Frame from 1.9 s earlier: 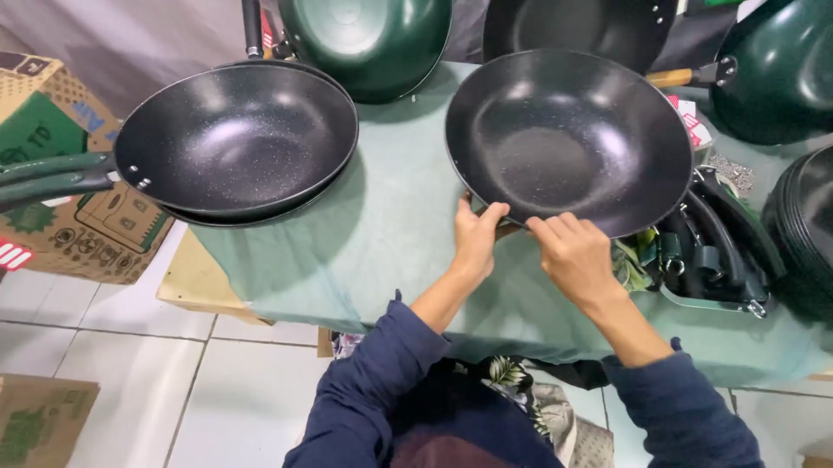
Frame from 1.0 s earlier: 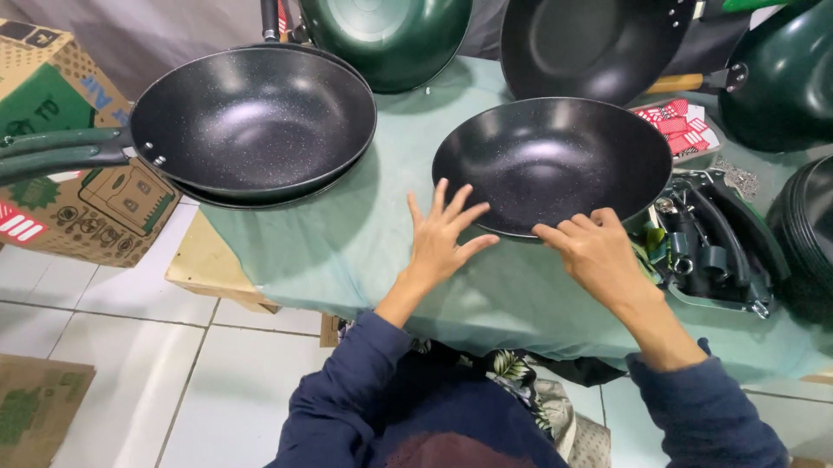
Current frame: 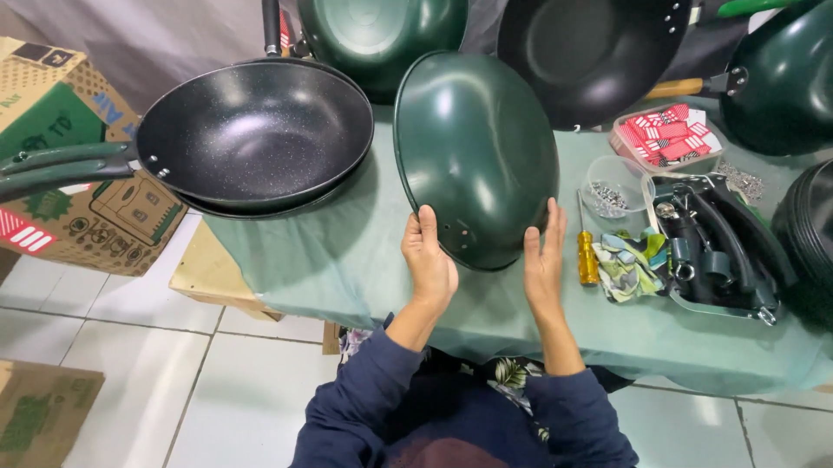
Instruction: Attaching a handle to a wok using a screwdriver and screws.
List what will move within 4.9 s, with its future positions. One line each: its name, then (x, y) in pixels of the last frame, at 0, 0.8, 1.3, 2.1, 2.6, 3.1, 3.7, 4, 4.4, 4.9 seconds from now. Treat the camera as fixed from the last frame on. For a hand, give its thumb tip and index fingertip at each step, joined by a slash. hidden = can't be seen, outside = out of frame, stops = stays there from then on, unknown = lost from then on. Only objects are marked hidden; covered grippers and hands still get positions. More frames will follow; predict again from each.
green wok with black interior: (476, 159) (470, 168) (465, 158) (466, 155) (466, 155) (460, 155) (454, 151) (449, 149) stops
black handle with metal bracket: hidden hidden hidden (763, 244) (759, 244) (694, 212) (503, 273) (463, 271) (452, 264) (467, 270)
left hand: (421, 207)/(437, 219) (462, 231)/(466, 227) (476, 216)/(485, 219) (460, 210)/(469, 216) (456, 213)/(473, 215) (450, 205)/(472, 205) (451, 194)/(469, 202) (454, 203)/(459, 204) (453, 199)/(459, 203) (456, 206)/(460, 202)
right hand: (531, 226)/(552, 198) (546, 170)/(549, 151) (572, 158)/(553, 145) (679, 183)/(679, 171) (746, 230)/(756, 209) (701, 215)/(741, 170) (512, 263)/(493, 242) (476, 267)/(456, 248) (462, 255)/(446, 240) (470, 266)/(459, 254)

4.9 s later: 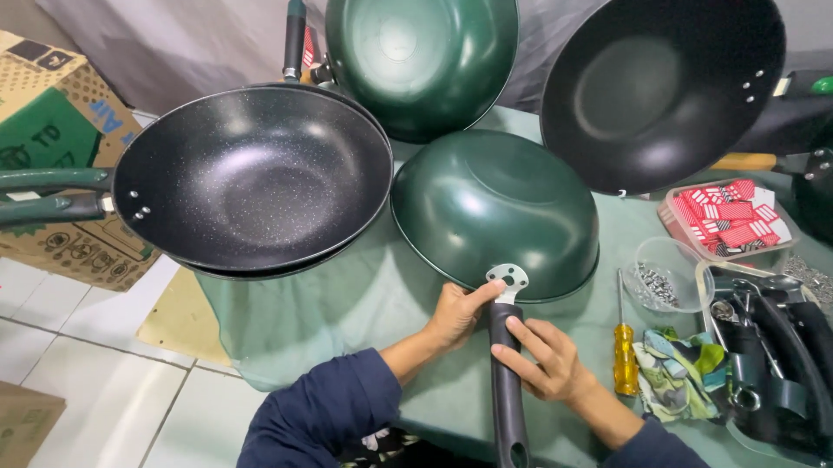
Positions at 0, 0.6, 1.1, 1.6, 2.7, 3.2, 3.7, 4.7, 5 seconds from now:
black handle with metal bracket: (508, 377) (498, 380) (494, 380) (491, 380) (489, 373) (491, 375) (492, 378) (483, 372) (482, 371)
left hand: (497, 287)/(503, 282) (493, 288)/(500, 283) (501, 289)/(501, 277) (498, 288)/(495, 268) (496, 282)/(495, 266) (493, 280)/(493, 267) (496, 284)/(494, 261) (488, 280)/(488, 267) (486, 280)/(486, 271)
right hand: (507, 362)/(497, 346) (500, 357)/(490, 348) (506, 360)/(485, 336) (624, 268)/(600, 254) (648, 290)/(651, 287) (536, 333)/(533, 325) (502, 262)/(500, 253) (499, 277)/(503, 262) (521, 289)/(529, 270)

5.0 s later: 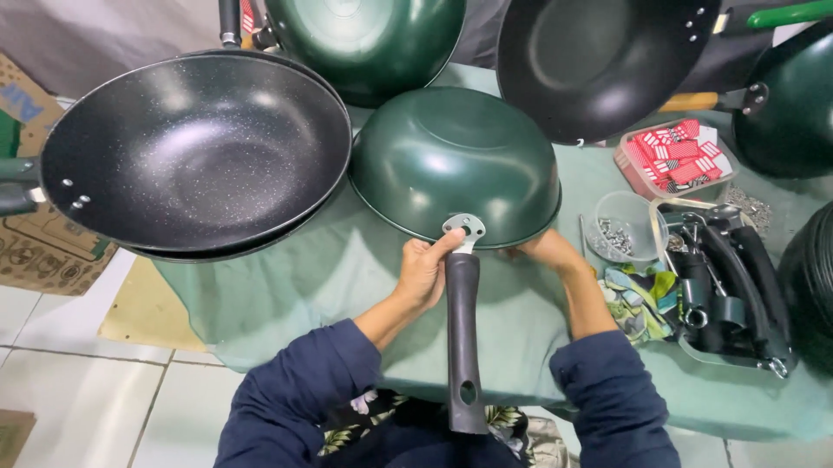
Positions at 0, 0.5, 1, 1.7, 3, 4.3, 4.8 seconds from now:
black handle with metal bracket: (462, 325) (461, 330) (460, 329) (466, 327) (481, 333) (472, 336) (472, 335)
left hand: (460, 238)/(460, 229) (464, 241)/(461, 230) (464, 241)/(463, 230) (467, 242)/(466, 231) (469, 240)/(472, 253) stops
right hand: (495, 247)/(501, 229) (613, 223)/(614, 230) (606, 239)/(605, 236) (626, 226)/(629, 225) (477, 233)/(469, 228) (474, 236)/(477, 230) (508, 236)/(479, 236)

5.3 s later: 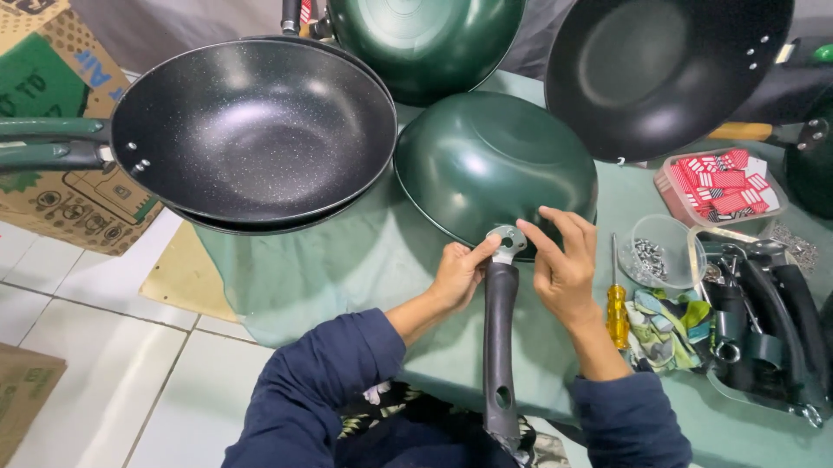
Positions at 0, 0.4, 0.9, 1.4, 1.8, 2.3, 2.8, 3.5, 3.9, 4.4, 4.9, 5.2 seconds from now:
black handle with metal bracket: (498, 334) (497, 334) (498, 334) (495, 332) (495, 332) (484, 323) (501, 331) (501, 331) (500, 336) (502, 337) (495, 335) (490, 332)
right hand: (555, 234)/(517, 224) (551, 235)/(509, 231) (561, 230)/(528, 226) (661, 253)/(649, 248) (654, 257)/(653, 254) (557, 299)/(548, 293) (521, 251)/(524, 237) (520, 247)/(521, 227) (521, 256)/(519, 236) (544, 306)/(538, 287) (545, 315)/(536, 300) (549, 318)/(539, 305)

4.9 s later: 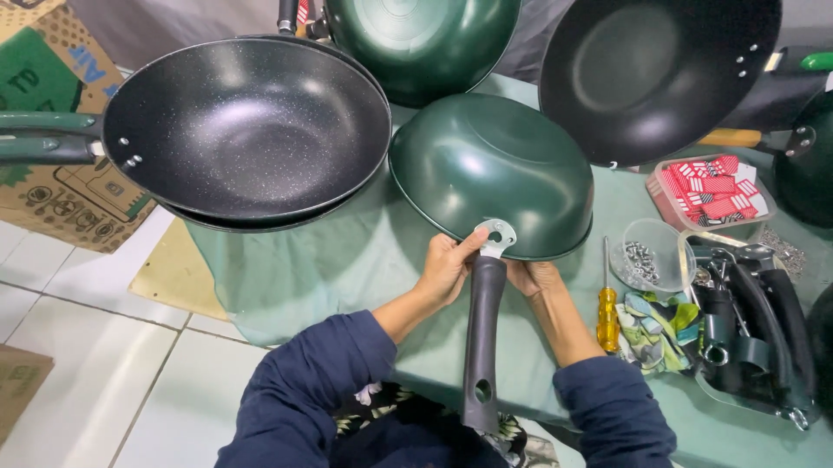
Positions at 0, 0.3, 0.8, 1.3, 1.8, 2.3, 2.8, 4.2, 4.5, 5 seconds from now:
small silver nut: hidden hidden hidden hidden hidden hidden (587, 221) (507, 245) stops
right hand: (534, 309)/(526, 294) (538, 312)/(528, 299) (499, 256)/(488, 248) (525, 291)/(513, 288) (637, 256)/(638, 252) (643, 264)/(641, 260) (588, 222)/(591, 221) (508, 244)/(509, 238) (509, 245)/(505, 237) (513, 245)/(512, 238)

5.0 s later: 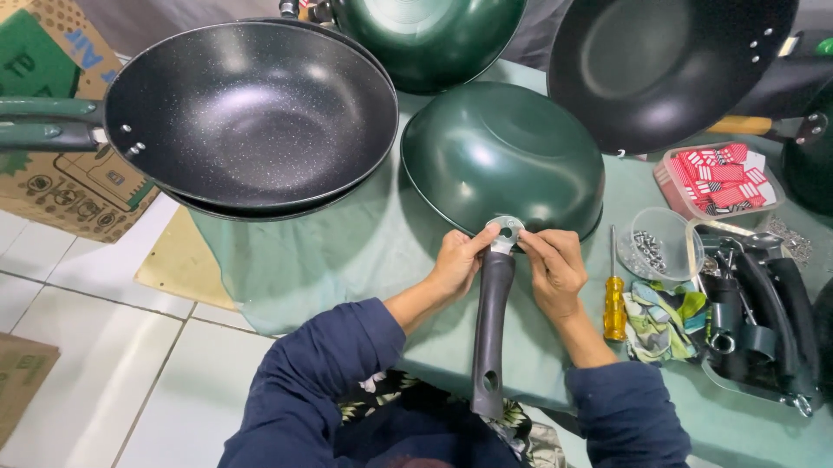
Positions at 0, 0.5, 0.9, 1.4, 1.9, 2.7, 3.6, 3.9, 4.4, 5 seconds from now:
left hand: (499, 223)/(499, 239) (499, 224)/(499, 237) (499, 222)/(499, 237) (499, 223)/(496, 240) (500, 223)/(497, 239) (494, 222)/(490, 241) (497, 224)/(494, 240) (496, 225)/(495, 239) (489, 233)/(504, 241) (482, 241)/(494, 247)
right hand: (523, 236)/(522, 228) (517, 238)/(524, 230) (524, 238)/(522, 230) (510, 238)/(527, 226) (508, 240)/(525, 233) (517, 247)/(525, 244) (556, 239)/(518, 237) (666, 218)/(642, 203) (644, 264)/(644, 253) (644, 263)/(642, 251)

